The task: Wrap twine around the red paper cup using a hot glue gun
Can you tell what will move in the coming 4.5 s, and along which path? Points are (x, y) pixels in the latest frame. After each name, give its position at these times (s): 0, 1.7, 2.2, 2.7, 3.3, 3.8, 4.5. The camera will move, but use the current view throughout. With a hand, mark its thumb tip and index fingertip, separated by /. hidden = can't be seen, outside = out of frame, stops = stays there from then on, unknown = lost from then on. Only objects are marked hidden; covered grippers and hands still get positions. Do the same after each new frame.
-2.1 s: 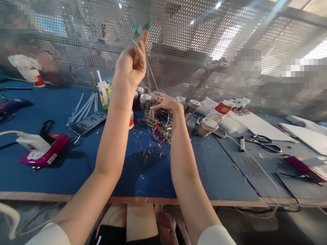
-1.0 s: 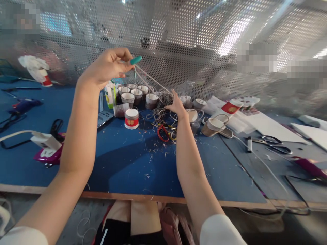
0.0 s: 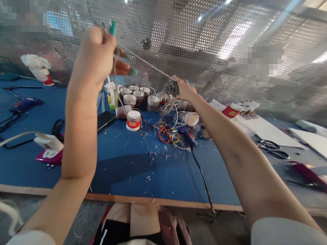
red and yellow scissors: (167, 134) (167, 134) (167, 134) (167, 134) (165, 134) (172, 128) hidden
strand of twine: (133, 54) (93, 81) (133, 103) (108, 66) (113, 88) (100, 93) (105, 91)
tangled bundle of twine: (171, 91) hidden (165, 107) (164, 111) stops
left hand: (120, 42)/(124, 57) outside (143, 46)/(145, 61) (106, 30)/(108, 39) (109, 45)/(111, 52) (109, 38)/(100, 48) (106, 24)/(101, 36)

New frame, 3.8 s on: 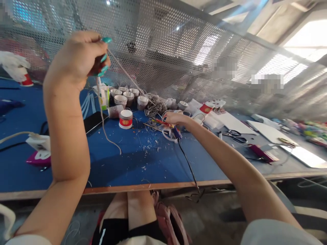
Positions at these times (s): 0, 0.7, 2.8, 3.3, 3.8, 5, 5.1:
red and yellow scissors: (161, 123) hidden (170, 97) (162, 104) (155, 109) stops
strand of twine: (100, 92) (104, 90) hidden (104, 116) (123, 129) (140, 125) (141, 127)
left hand: (108, 45)/(101, 53) (107, 34)/(104, 44) unknown

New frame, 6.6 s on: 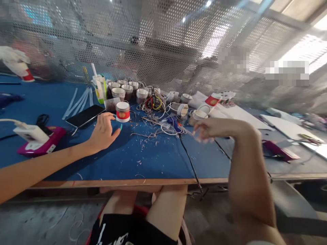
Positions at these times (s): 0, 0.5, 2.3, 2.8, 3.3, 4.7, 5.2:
blue hot glue gun: (175, 123) (175, 123) hidden (202, 90) (203, 90) hidden (207, 94)
strand of twine: (185, 132) (185, 144) (169, 81) (165, 76) (162, 121) (155, 67) (145, 71)
left hand: (119, 126)/(117, 119) (150, 128)/(149, 126) (146, 59)/(146, 52) (141, 57)/(133, 47) (134, 109)/(138, 110) (103, 30)/(121, 41) unknown
right hand: (194, 135)/(192, 130) (185, 125)/(190, 131) unknown

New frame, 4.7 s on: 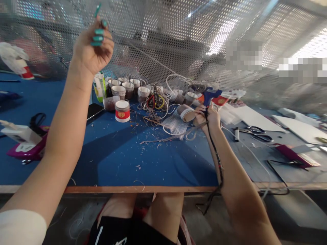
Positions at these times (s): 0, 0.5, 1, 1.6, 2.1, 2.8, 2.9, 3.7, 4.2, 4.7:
blue hot glue gun: hidden (213, 93) (203, 94) (200, 96) (198, 96) (204, 96) (209, 95) (216, 98) (210, 100) (207, 100)
strand of twine: (156, 62) (144, 67) (132, 72) (171, 112) (173, 141) stops

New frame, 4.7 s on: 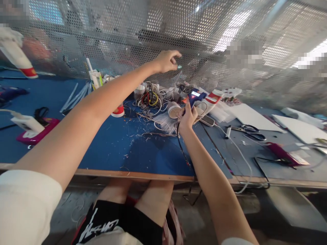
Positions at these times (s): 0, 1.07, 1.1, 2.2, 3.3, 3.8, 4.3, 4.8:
red paper cup: (119, 112) (119, 112) (119, 112) (121, 114) (122, 119) stops
blue hot glue gun: (196, 97) (193, 101) (191, 100) (161, 115) (149, 121) stops
left hand: (177, 69)/(180, 59) (164, 60)/(169, 52) (161, 66)/(165, 58) (125, 121)/(116, 106) (125, 129)/(122, 116) stops
right hand: (188, 98)/(186, 107) (186, 98)/(185, 103) (183, 98)/(183, 103) (153, 111)/(156, 118) (144, 127)/(152, 131) (146, 129)/(151, 132) stops

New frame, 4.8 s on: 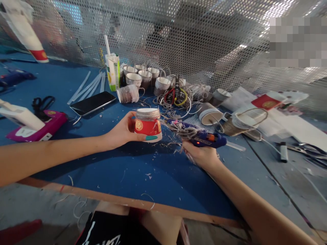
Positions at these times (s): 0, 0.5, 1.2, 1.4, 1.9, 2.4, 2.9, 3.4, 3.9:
red paper cup: (148, 125) (141, 118) (136, 114) (137, 115) (136, 113) (143, 126) (146, 125) stops
blue hot glue gun: (202, 137) (218, 116) (202, 139) (200, 144) stops
strand of twine: (184, 145) (184, 145) (176, 142) (173, 142) (168, 140) (175, 114) (162, 126) (151, 142) (158, 139)
left hand: (148, 138)/(142, 117) (147, 131)/(135, 111) (144, 126)/(131, 108) (145, 127)/(131, 109) (144, 122)/(133, 107) (145, 139)/(149, 108) (146, 138)/(147, 104) (151, 160)/(146, 139) (145, 142)/(138, 148)
right hand: (179, 140)/(187, 147) (202, 118)/(212, 122) (213, 153)/(206, 136) (194, 130)/(199, 129) (169, 137)/(172, 142) (175, 108)/(173, 124) (161, 128)/(163, 139) (147, 144)/(156, 157) (156, 136)/(157, 148)

